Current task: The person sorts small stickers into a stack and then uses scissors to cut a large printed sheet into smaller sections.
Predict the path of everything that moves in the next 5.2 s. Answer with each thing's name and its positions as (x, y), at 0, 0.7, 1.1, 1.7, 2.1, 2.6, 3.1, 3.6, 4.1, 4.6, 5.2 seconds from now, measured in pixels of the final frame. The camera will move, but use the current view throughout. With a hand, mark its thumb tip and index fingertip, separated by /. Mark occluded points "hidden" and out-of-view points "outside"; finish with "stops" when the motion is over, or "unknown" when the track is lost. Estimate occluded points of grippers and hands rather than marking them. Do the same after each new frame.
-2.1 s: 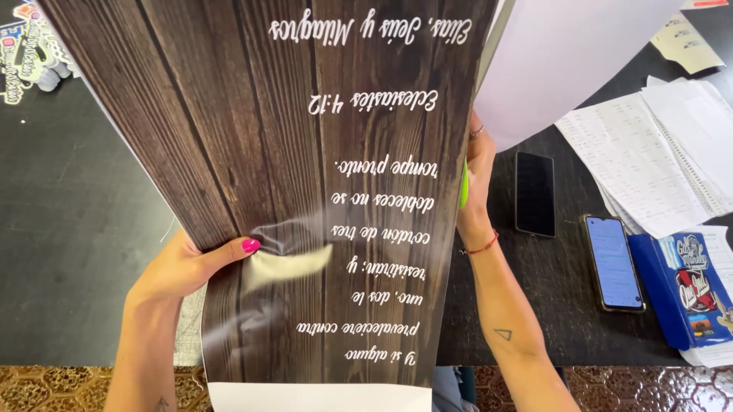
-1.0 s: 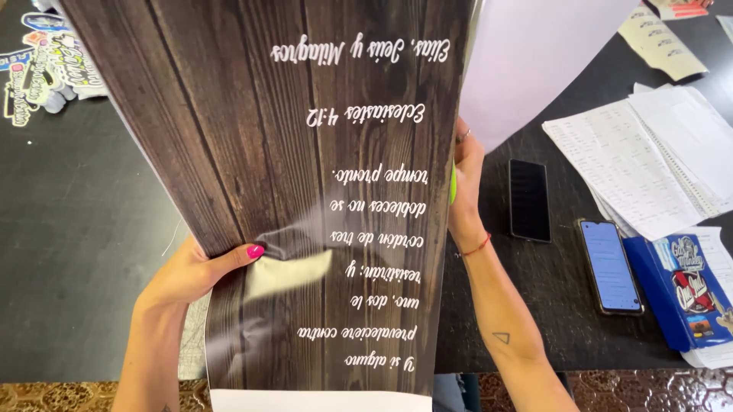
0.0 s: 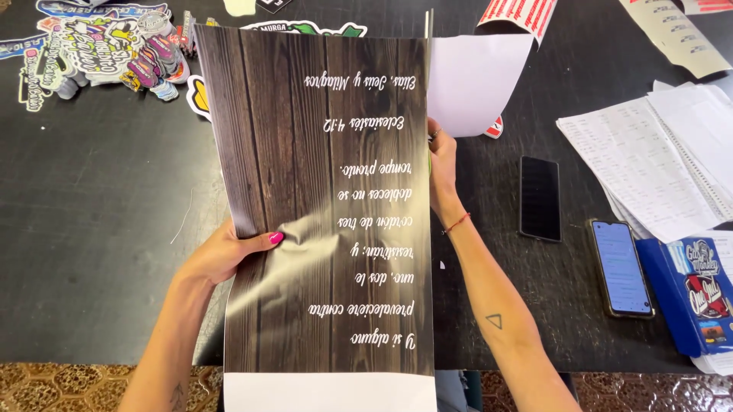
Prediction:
wood-pattern printed poster: (326, 197) (315, 207) (198, 144) (221, 102) (173, 63) (122, 7) (204, 120) (212, 116) stops
green-handled scissors: (431, 114) (399, 148) (409, 129) (498, 119) (519, 124) (406, 151) (398, 217) (400, 210) stops
wide white paper offcut: (475, 82) (445, 114) (451, 139) stops
narrow white paper offcut: (330, 393) (322, 395) (364, 244) (449, 150) (413, 61) (427, 18) (404, 106) (414, 119) stops
left hand: (282, 240)/(282, 221) (272, 243)/(269, 226) (226, 213)/(208, 199) (298, 203)/(288, 198) (307, 147)/(299, 147) (278, 104)/(266, 98) (305, 174)/(300, 178) (312, 181)/(299, 177) (313, 184)/(301, 180) (311, 193)/(300, 189) (310, 178)/(298, 171)
right hand: (407, 134)/(404, 128) (382, 152)/(380, 141) (411, 139)/(390, 137) (452, 141)/(480, 120) (477, 143)/(494, 115) (387, 187)/(383, 156) (385, 241)/(382, 220) (386, 236)/(382, 218) stops

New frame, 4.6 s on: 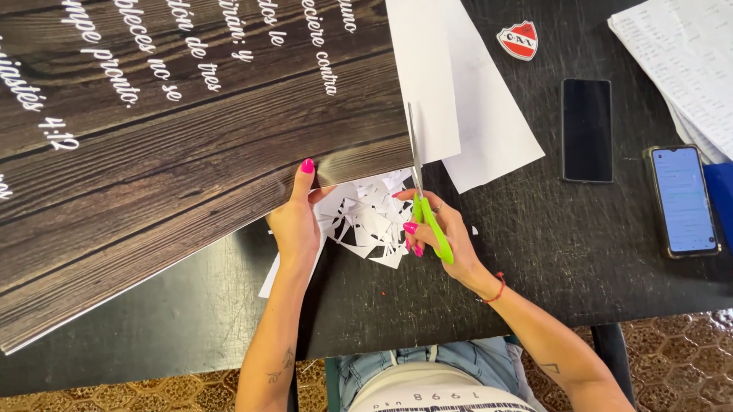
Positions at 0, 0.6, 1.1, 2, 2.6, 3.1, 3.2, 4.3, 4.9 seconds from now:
green-handled scissors: (419, 190) (419, 191) (419, 192) (421, 190) (422, 194) (427, 193) (428, 193) (436, 186) (439, 187)
narrow white paper offcut: (426, 69) (425, 66) (425, 67) (430, 91) (432, 89) (444, 84) (444, 83) (460, 75) (466, 76)
left hand: (311, 180)/(297, 175) (306, 166)/(290, 159) (309, 171)/(292, 166) (307, 166)/(292, 161) (306, 171)/(292, 165) (317, 182)/(305, 176) (318, 177)/(305, 172) (323, 187)/(311, 180) (325, 190)/(312, 181)
right hand: (406, 226)/(400, 200) (407, 226)/(399, 200) (407, 225)/(399, 200) (410, 225)/(403, 199) (404, 226)/(401, 204) (411, 222)/(408, 203) (409, 223)/(407, 205) (414, 213)/(414, 194) (415, 214)/(414, 199)

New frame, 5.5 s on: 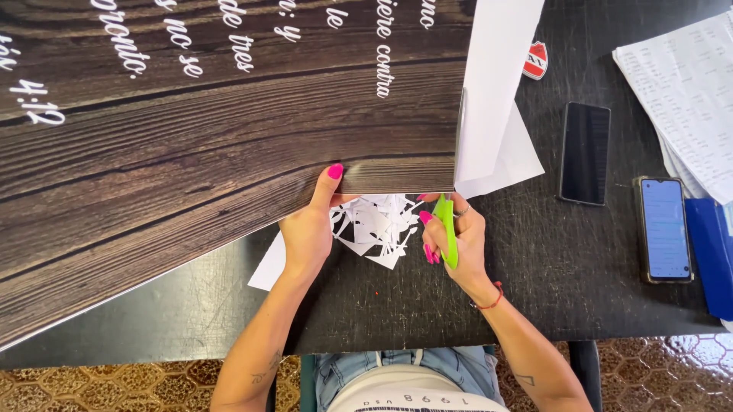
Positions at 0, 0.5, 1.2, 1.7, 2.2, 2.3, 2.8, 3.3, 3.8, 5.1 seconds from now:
wood-pattern printed poster: (188, 94) (168, 94) (157, 95) (165, 97) (170, 95) (181, 94) (187, 93) (183, 93) (189, 92) (202, 91)
green-handled scissors: (450, 192) (451, 192) (455, 156) (455, 156) (459, 156) (463, 158) (468, 155) (468, 152) (475, 138) (487, 116)
narrow white paper offcut: (497, 80) (478, 67) (498, 53) (502, 52) (508, 53) (518, 56) (522, 55) (517, 52) (529, 42) (541, 27)
left hand: (336, 177)/(324, 167) (323, 165)/(317, 162) (327, 172)/(318, 165) (330, 179)/(321, 171) (331, 180)/(324, 172) (335, 183)/(327, 175) (337, 188)/(329, 180) (337, 185)/(328, 176) (339, 192)/(330, 183) (342, 191)/(334, 180)
right hand: (423, 217)/(422, 203) (441, 231)/(420, 203) (422, 190)/(428, 174) (419, 188)/(425, 180) (420, 186)/(427, 177) (424, 183)/(430, 173) (429, 175)/(439, 157) (436, 170)/(442, 152) (434, 164)/(445, 146) (451, 136)/(453, 112)

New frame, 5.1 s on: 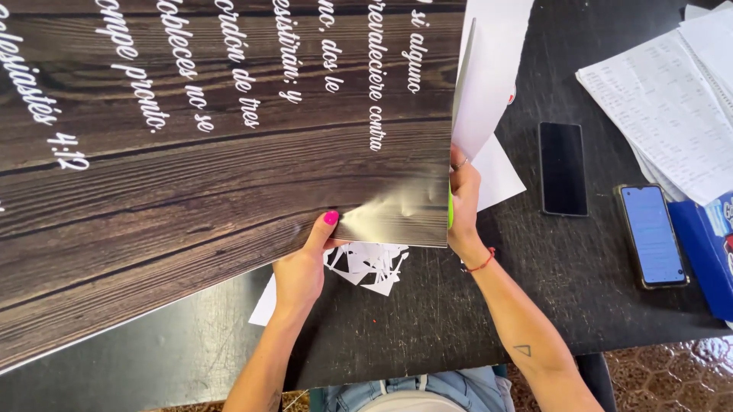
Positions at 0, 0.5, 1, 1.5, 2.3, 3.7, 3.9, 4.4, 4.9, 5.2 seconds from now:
wood-pattern printed poster: (198, 147) (198, 147) (216, 155) (232, 183) (234, 183) (242, 184) (242, 185) (240, 185) (216, 208) (325, 188)
green-handled scissors: (452, 147) (453, 148) (454, 170) (447, 161) (443, 155) (456, 157) (456, 156) (447, 148) (405, 91) (465, 63)
narrow white paper offcut: (493, 66) (493, 69) (496, 79) (475, 107) (468, 113) (478, 116) (477, 118) (463, 116) (427, 144) (427, 144)
left hand: (331, 224)/(323, 215) (331, 227)/(322, 218) (336, 230)/(327, 221) (339, 255)/(328, 248) (338, 253)/(330, 249) (340, 266)/(341, 268) (342, 268)/(344, 272) (339, 264)/(340, 266) (360, 253)/(357, 276) (296, 321)/(284, 301)
right hand: (422, 167)/(423, 145) (421, 171)/(423, 154) (425, 177)/(428, 163) (423, 196)/(423, 189) (412, 195)/(413, 189) (427, 180)/(425, 158) (428, 180)/(425, 159) (421, 179)/(422, 163) (373, 120)/(389, 75) (424, 81)/(444, 51)

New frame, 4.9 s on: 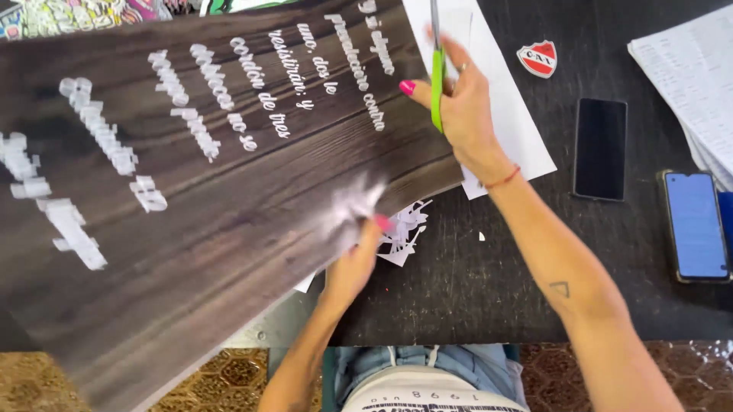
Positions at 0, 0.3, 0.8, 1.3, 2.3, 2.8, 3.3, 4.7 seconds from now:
wood-pattern printed poster: (243, 169) (349, 158) (393, 159) (320, 96) (275, 105) (287, 104) (300, 109) (299, 109)
green-handled scissors: (438, 57) (505, 27) (541, 15) (484, 184) (465, 208) (453, 218) stops
left hand: (380, 224)/(376, 247) (315, 288)/(304, 268) (337, 256)/(330, 260) (375, 210)/(368, 201) (363, 184)/(369, 186) (377, 190)/(388, 193) (387, 200)/(397, 201) (393, 204)/(408, 210)
right hand: (402, 87)/(421, 39) (458, 47)/(483, 14) outside (474, 208)/(468, 183) (455, 233)/(443, 211) (441, 249)/(434, 221) (441, 249)/(435, 219) (443, 248)/(438, 225)

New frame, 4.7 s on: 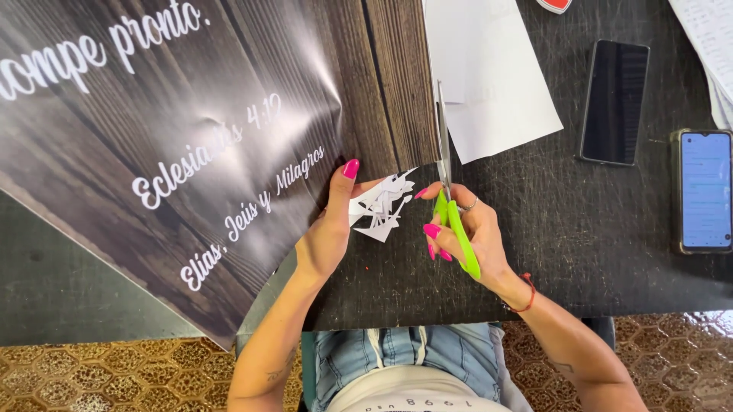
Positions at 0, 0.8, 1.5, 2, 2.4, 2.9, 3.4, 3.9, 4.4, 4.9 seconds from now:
wood-pattern printed poster: (229, 40) (229, 38) (232, 32) (252, 25) (301, 27) (303, 29) (303, 29) (328, 36) (317, 29) (319, 26)
green-handled scissors: (446, 189) (446, 190) (446, 188) (451, 188) (469, 182) (470, 182) (468, 204) (484, 176) (476, 212) (536, 97)
left hand: (368, 176)/(387, 183) (364, 172)/(393, 182) (355, 170)/(389, 180) (373, 173)/(401, 179) (390, 196)/(401, 189) (382, 199)/(404, 195) (385, 199)/(401, 191) (410, 211)/(406, 204) (385, 198)/(402, 200) (391, 207)/(406, 214)
right hand: (429, 227)/(424, 199) (428, 226)/(425, 202) (426, 224)/(426, 204) (427, 221)/(427, 199) (439, 211)/(440, 190) (440, 208)/(442, 186) (441, 206)/(442, 188) (451, 191)/(456, 164) (449, 194)/(452, 166) (505, 131)/(495, 100)

